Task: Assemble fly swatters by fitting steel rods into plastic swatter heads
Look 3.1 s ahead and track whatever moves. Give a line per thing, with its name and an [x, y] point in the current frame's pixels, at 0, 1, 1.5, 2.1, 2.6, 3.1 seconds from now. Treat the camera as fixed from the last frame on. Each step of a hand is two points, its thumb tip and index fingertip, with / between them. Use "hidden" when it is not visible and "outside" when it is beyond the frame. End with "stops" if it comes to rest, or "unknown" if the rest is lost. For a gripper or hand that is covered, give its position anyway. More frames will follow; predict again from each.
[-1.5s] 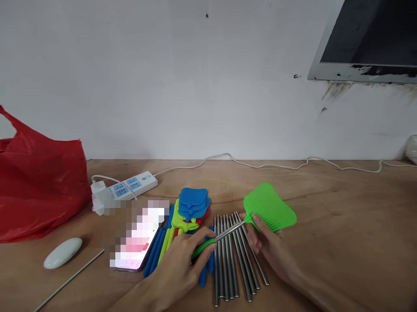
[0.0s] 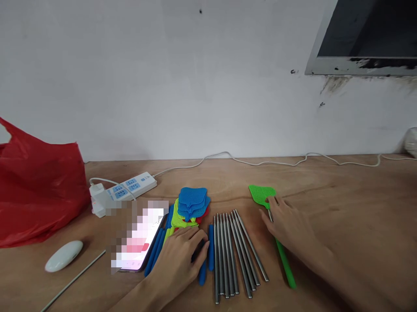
steel rod: [251, 245] [257, 230] [251, 217] [254, 210] [256, 209] [255, 213]
blue plastic handle: [211, 247] [210, 246] [207, 245] [214, 239] [217, 236] [218, 235]
left hand: [207, 241]/[206, 248] [208, 253]/[205, 257] [204, 255]/[202, 255] [208, 250]/[207, 253] [207, 245]/[209, 249] [208, 242]/[208, 245]
right hand: [264, 211]/[268, 212] [250, 217]/[261, 228] [251, 210]/[251, 215] [258, 205]/[251, 210] [259, 204]/[253, 209] [255, 210]/[249, 216]

